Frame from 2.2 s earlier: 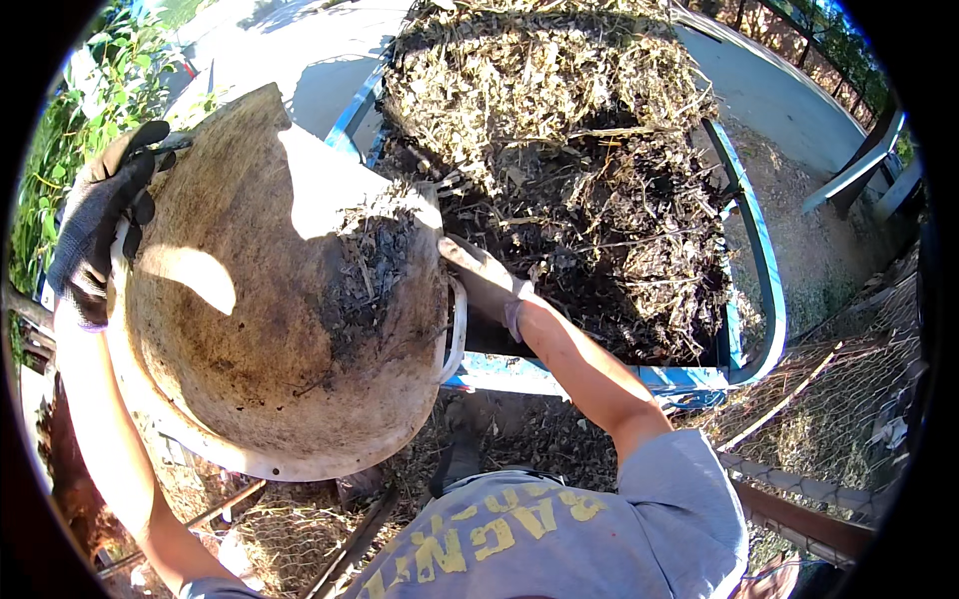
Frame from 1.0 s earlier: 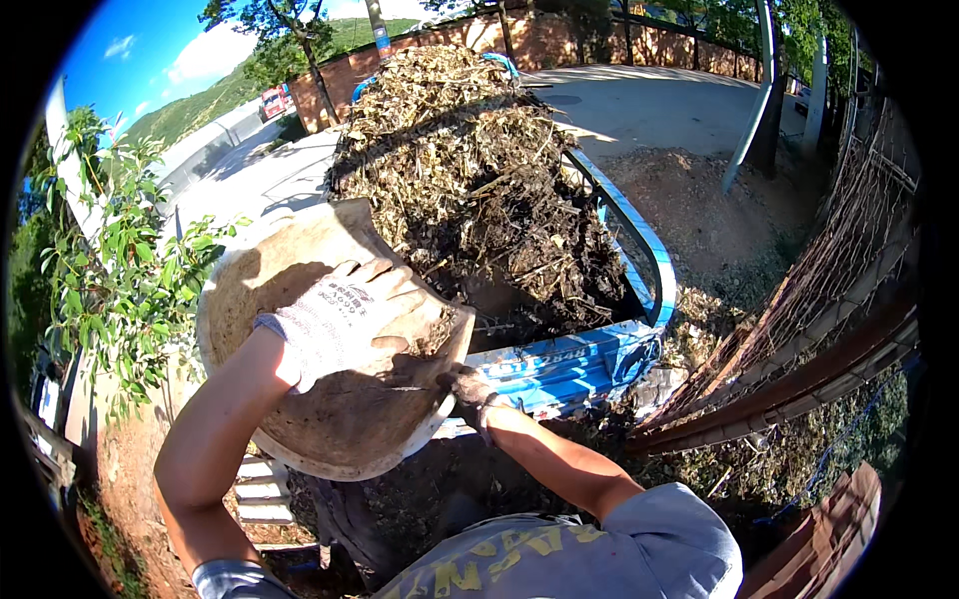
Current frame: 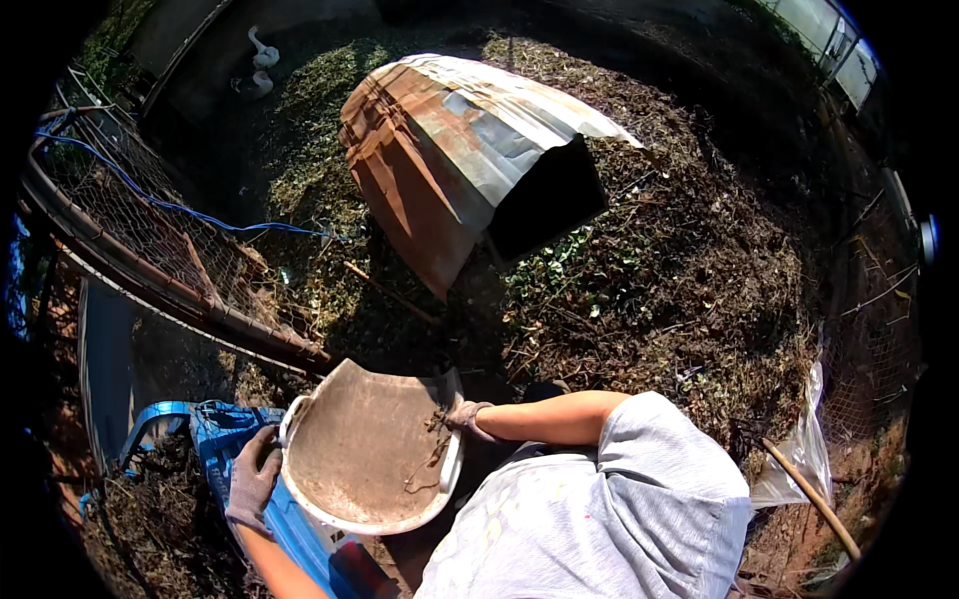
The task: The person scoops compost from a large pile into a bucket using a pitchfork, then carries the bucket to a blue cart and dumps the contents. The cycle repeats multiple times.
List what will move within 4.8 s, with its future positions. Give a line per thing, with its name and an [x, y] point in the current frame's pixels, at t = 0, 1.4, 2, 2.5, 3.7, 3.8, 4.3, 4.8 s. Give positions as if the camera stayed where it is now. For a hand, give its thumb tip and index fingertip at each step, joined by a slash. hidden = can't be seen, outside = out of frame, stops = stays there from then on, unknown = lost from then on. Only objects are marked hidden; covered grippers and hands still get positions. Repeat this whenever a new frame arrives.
white plastic scoop bucket: [370, 446] [775, 364] [825, 282] [844, 274] [830, 212] [832, 219] [809, 193] [781, 147]
left hand: [278, 456]/[269, 432] [782, 181]/[781, 177] [724, 206]/[714, 210] [791, 155]/[783, 154] [774, 163]/[770, 165] [772, 169]/[768, 171] [767, 170]/[763, 173] [743, 149]/[740, 152]
right hand: [451, 440]/[458, 430] [780, 393]/[768, 390] [829, 311]/[823, 306] [842, 277]/[837, 277] [833, 229]/[836, 230] [834, 232]/[836, 236] [814, 203]/[816, 207] [790, 161]/[791, 163]

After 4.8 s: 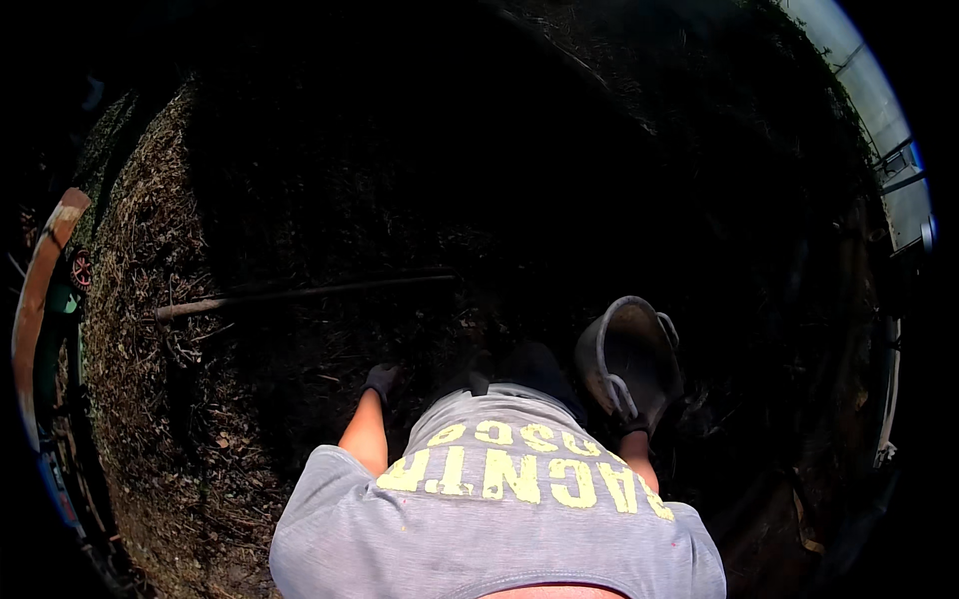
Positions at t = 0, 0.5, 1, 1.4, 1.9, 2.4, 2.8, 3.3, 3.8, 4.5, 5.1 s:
white plastic scoop bucket: [631, 361] [608, 307] [592, 207] [624, 183] [631, 181] [589, 132] [513, 124] [481, 107] [450, 48] [365, 40] [365, 35]
wooden-handled pitchfork: [300, 292] [300, 292] [300, 292] [300, 292] [297, 317] [294, 316] [281, 210] [327, 134] [329, 73] [318, 33] outside
left hand: [401, 363]/[398, 363] [377, 359]/[373, 358] [277, 323]/[278, 321] [250, 289]/[250, 310] [256, 321]/[256, 335] [289, 300]/[286, 308] [307, 199]/[295, 208] [356, 128]/[348, 134] [340, 69]/[336, 73] [338, 29]/[333, 31] outside
right hand: [614, 419]/[628, 415] [604, 325]/[616, 322] [597, 224]/[610, 216] [638, 215]/[647, 201] [639, 198]/[651, 193] [602, 140]/[609, 135] [508, 100]/[510, 107] [481, 67]/[479, 74] [438, 11]/[441, 15] outside outside

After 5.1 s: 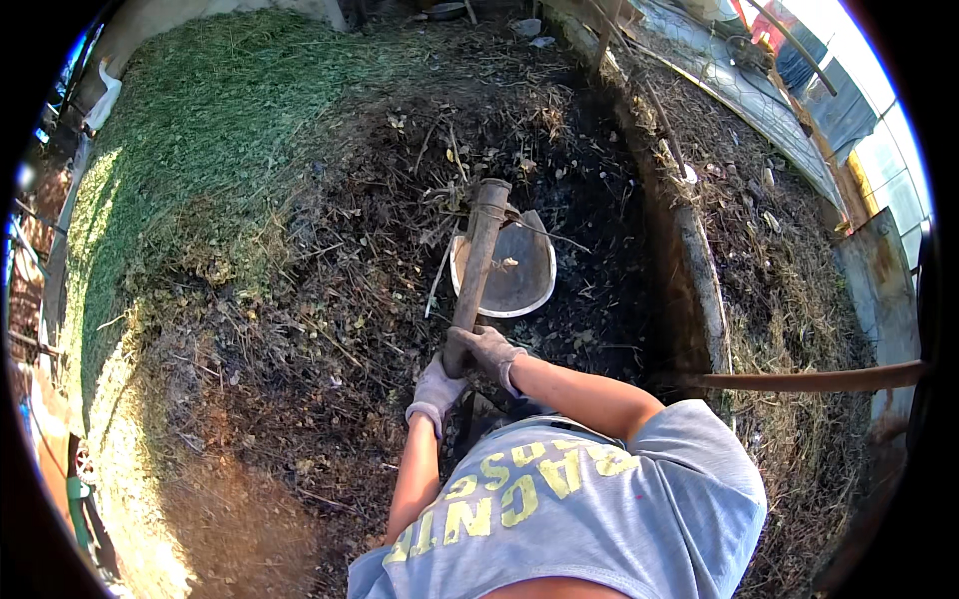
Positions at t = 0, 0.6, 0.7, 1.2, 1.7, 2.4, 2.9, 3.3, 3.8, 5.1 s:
wooden-handled pitchfork: [470, 297] [521, 193] [525, 189] [511, 248] [515, 147] [514, 216] [496, 288] [520, 227] [483, 385] [481, 353]
left hand: [470, 378]/[454, 356] [420, 392]/[399, 388] [470, 306]/[452, 306] [454, 396]/[436, 394] [497, 246]/[482, 249] [478, 378]/[466, 377] [473, 452]/[460, 451] [483, 372]/[474, 374] [432, 555]/[419, 547] [373, 499]/[357, 482]
right hand: [456, 334]/[455, 336] [540, 105]/[545, 112] [528, 124]/[535, 130] [496, 223]/[499, 232] [501, 96]/[503, 101] [492, 176]/[496, 184] [477, 249]/[478, 255] [497, 165]/[502, 171] [467, 348]/[469, 357] [476, 282]/[482, 286]

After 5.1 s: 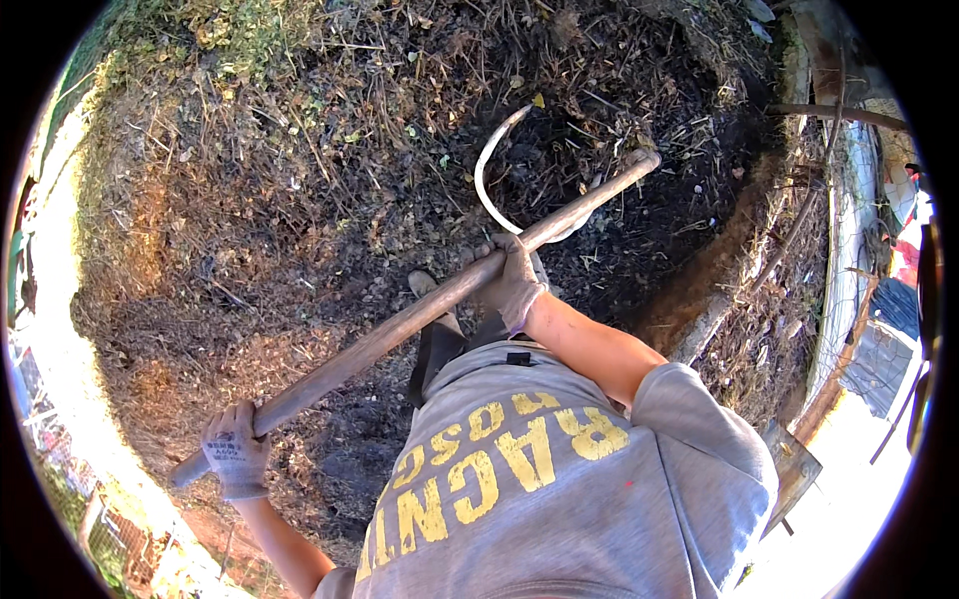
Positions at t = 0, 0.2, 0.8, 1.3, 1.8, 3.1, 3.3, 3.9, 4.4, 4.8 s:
wooden-handled pitchfork: [442, 299] [474, 284] [579, 233] [536, 255] [600, 176] [521, 159] [515, 176] [575, 127] [518, 237] [595, 129]
left hand: [261, 428]/[251, 408] [331, 377]/[325, 360] [392, 329]/[384, 311] [373, 375]/[365, 355] [474, 304]/[465, 285] [412, 315]/[402, 306] [421, 328]/[410, 319] [438, 305]/[428, 292] [389, 412]/[380, 403] [468, 285]/[457, 271]
right hand: [491, 235]/[495, 244] [550, 212]/[553, 222] [657, 183]/[654, 190] [554, 217]/[551, 224] [635, 118]/[631, 126] [539, 110]/[540, 118] [545, 102]/[543, 108] [594, 66]/[600, 74] [507, 217]/[510, 222] [624, 63]/[623, 70]

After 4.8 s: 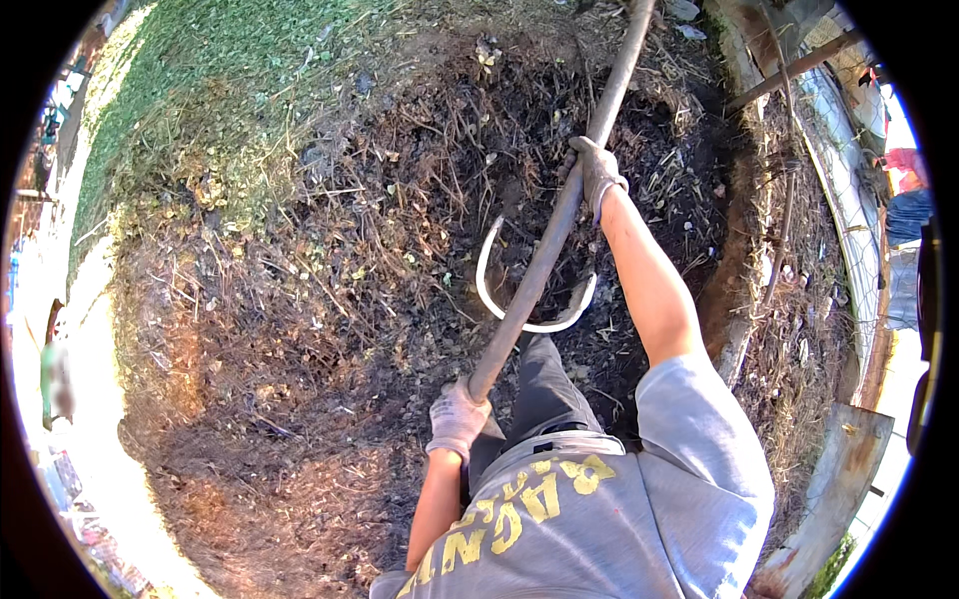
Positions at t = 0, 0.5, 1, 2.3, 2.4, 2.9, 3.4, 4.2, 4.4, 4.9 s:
wooden-handled pitchfork: [557, 228] [512, 330] [475, 321] [550, 322] [586, 295] [531, 319] [614, 272] [503, 382] [477, 428] [459, 442]
left hand: [482, 396]/[470, 386] [430, 505]/[419, 497] [428, 508]/[411, 497] [413, 480]/[402, 464] [442, 446]/[432, 431] [412, 463]/[400, 452] [478, 386]/[470, 373] [410, 532]/[400, 516] [380, 584]/[372, 569] [356, 583]/[347, 572]
right hand: [568, 152]/[569, 159] [499, 308]/[502, 316] [471, 280]/[473, 286] [544, 301]/[546, 307] [592, 264]/[591, 273] [547, 272]/[544, 282] [654, 211]/[653, 219] [515, 330]/[515, 338] [477, 396]/[481, 399] [450, 411]/[449, 426]

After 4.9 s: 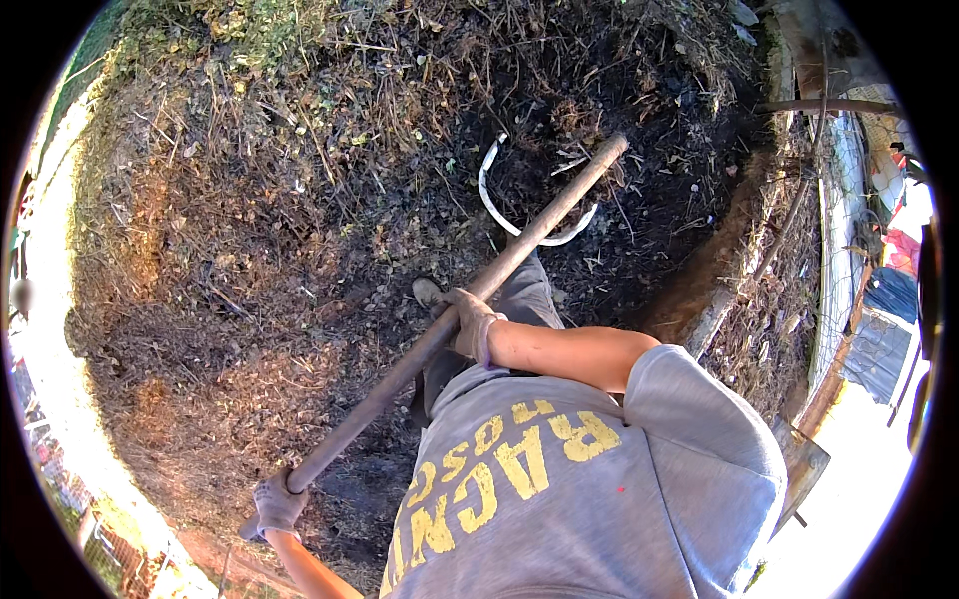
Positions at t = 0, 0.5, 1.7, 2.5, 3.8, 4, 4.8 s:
wooden-handled pitchfork: [447, 325] [495, 267] [576, 117] [593, 130] [493, 226] [480, 218] [561, 193]
left hand: [303, 489]/[294, 474] [344, 437]/[334, 427] [444, 298]/[433, 286] [451, 301]/[440, 290] [420, 423]/[397, 412] [413, 405]/[392, 393] [430, 374]/[416, 365]
right hand: [442, 289]/[437, 306] [491, 241]/[485, 249] [596, 55]/[593, 62] [606, 83]/[606, 91] [496, 182]/[495, 192] [484, 164]/[486, 172] [573, 144]/[574, 154]

